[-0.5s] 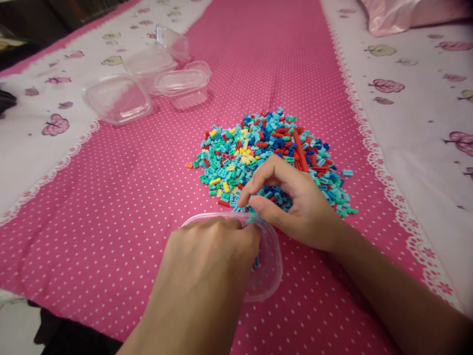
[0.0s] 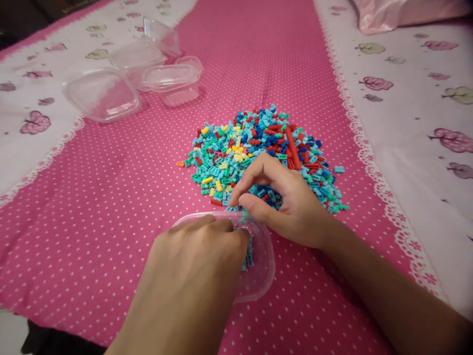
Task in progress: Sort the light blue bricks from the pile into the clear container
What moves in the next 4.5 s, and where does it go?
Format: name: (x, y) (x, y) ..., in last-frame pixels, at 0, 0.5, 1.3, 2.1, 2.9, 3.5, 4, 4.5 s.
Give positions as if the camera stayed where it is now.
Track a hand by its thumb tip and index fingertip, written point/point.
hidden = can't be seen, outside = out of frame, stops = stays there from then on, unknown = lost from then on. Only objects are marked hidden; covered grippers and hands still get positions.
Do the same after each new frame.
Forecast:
left hand: (213, 249)/(231, 261) (220, 252)/(237, 260) (169, 247)/(193, 238) (182, 200)/(193, 197) (198, 203)/(205, 198) (197, 203)/(206, 199) (193, 206)/(203, 200) (188, 206)/(200, 201)
right hand: (235, 199)/(241, 199) (236, 197)/(237, 197) (241, 188)/(232, 186) (240, 205)/(224, 203) (242, 196)/(227, 196) (242, 198)/(222, 199) (248, 189)/(219, 196) (246, 192)/(220, 198)

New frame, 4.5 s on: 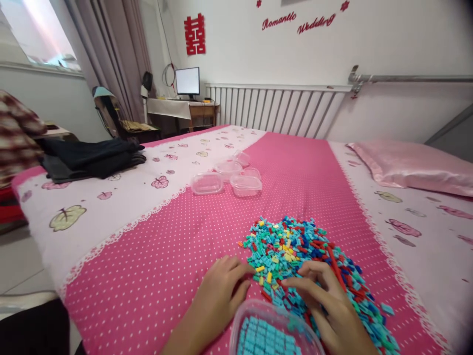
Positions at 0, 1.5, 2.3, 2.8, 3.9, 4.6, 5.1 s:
left hand: (249, 280)/(257, 279) (250, 275)/(257, 273) (291, 276)/(299, 270) (299, 289)/(299, 291) (254, 307)/(250, 330) (248, 310)/(248, 331) (242, 307)/(245, 329)
right hand: (308, 291)/(285, 286) (304, 282)/(288, 277) (308, 275)/(307, 265) (301, 291)/(305, 272) (302, 289)/(296, 277) (301, 289)/(294, 280) (301, 289)/(294, 282)

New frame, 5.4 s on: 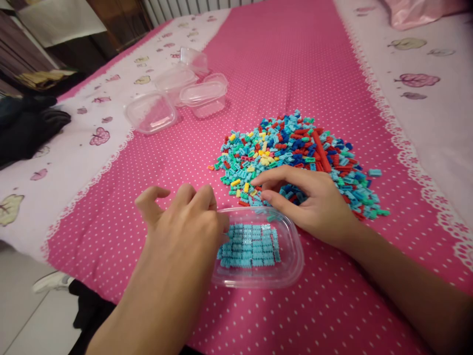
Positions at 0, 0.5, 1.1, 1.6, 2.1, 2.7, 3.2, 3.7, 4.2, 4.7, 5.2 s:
clear container with rows of light blue bricks: (255, 247) (255, 247) (255, 247) (255, 247) (252, 251) (246, 250) (242, 249) (238, 248) (233, 235) stops
left hand: (211, 224)/(215, 240) (211, 225)/(218, 245) (207, 233)/(220, 250) (213, 231)/(216, 245) (252, 297)/(242, 248) (209, 274)/(231, 239) unknown
right hand: (263, 192)/(252, 188) (263, 192)/(251, 187) (263, 192)/(252, 187) (263, 193)/(250, 189) (263, 192)/(250, 190) (283, 169)/(273, 161) (306, 143)/(296, 138) (298, 152)/(291, 142) (293, 160)/(281, 154) (292, 163)/(278, 158) (291, 165)/(277, 161)

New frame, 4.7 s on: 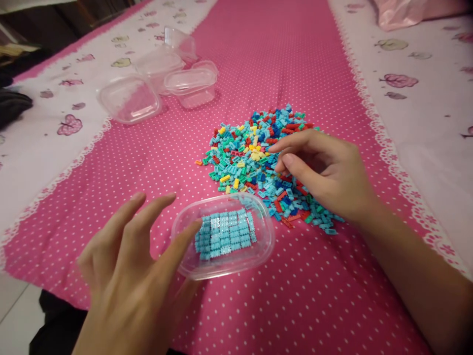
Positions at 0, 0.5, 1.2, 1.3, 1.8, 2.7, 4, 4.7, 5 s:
clear container with rows of light blue bricks: (223, 236) (225, 236) (226, 236) (228, 237) (228, 238) (229, 237) (232, 236) (234, 231) (235, 229)
left hand: (197, 253)/(197, 225) (194, 252)/(200, 230) (197, 257)/(202, 232) (196, 257)/(203, 231) (198, 254)/(211, 237) (199, 254)/(207, 236) (203, 248)/(212, 227) (202, 252)/(216, 230) (207, 248)/(215, 227)
right hand: (282, 159)/(269, 153) (282, 162)/(268, 157) (279, 163)/(267, 161) (279, 163)/(268, 161) (280, 164)/(267, 163) (277, 167)/(264, 166) (276, 171)/(264, 170) (280, 177)/(262, 181) (232, 211)/(228, 223)

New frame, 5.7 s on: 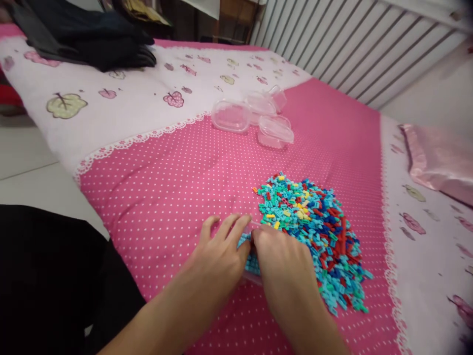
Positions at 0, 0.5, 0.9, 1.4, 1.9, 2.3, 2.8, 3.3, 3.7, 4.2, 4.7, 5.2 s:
clear container with rows of light blue bricks: (251, 256) (246, 251) (254, 255) (257, 255) (256, 255) (256, 254) (254, 254) (252, 255) (252, 255) (254, 254) (262, 258) (262, 259)
left hand: (242, 256)/(251, 240) (239, 256)/(252, 237) (241, 255)/(252, 242) (244, 251)/(252, 246) (236, 250)/(251, 240) (233, 250)/(245, 242) (233, 249)/(245, 235) (234, 245)/(244, 232) (234, 248)/(242, 235) (232, 254)/(242, 238) (233, 257)/(242, 243) (235, 256)/(244, 243)
right hand: (271, 241)/(257, 250) (266, 243)/(252, 248) (269, 242)/(261, 253) (272, 247)/(260, 250) (274, 248)/(260, 251) (276, 249)/(261, 254) (263, 245)/(255, 254) (252, 242)/(251, 251) (254, 246)/(249, 252) (263, 242)/(253, 247) (287, 254)/(277, 264) (283, 253)/(268, 261)

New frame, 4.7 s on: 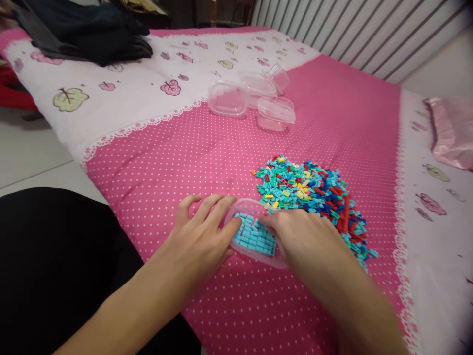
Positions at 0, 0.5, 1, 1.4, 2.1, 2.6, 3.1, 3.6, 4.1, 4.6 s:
clear container with rows of light blue bricks: (256, 235) (256, 235) (253, 226) (244, 235) (248, 232) (251, 230) (271, 226) (265, 235) (267, 237) (261, 252)
light blue brick: hidden hidden hidden hidden (296, 178) (297, 179) (280, 209) hidden hidden hidden
left hand: (228, 234)/(237, 221) (230, 233)/(238, 220) (226, 225)/(233, 183) (217, 229)/(225, 192) unknown
right hand: (282, 231)/(272, 241) (277, 230)/(263, 238) (334, 192)/(319, 189) (289, 188)/(283, 180) (301, 180)/(295, 178) (304, 181)/(296, 178) (289, 204)/(279, 211) (266, 230)/(261, 232) (266, 235)/(259, 239) (305, 203)/(299, 198)

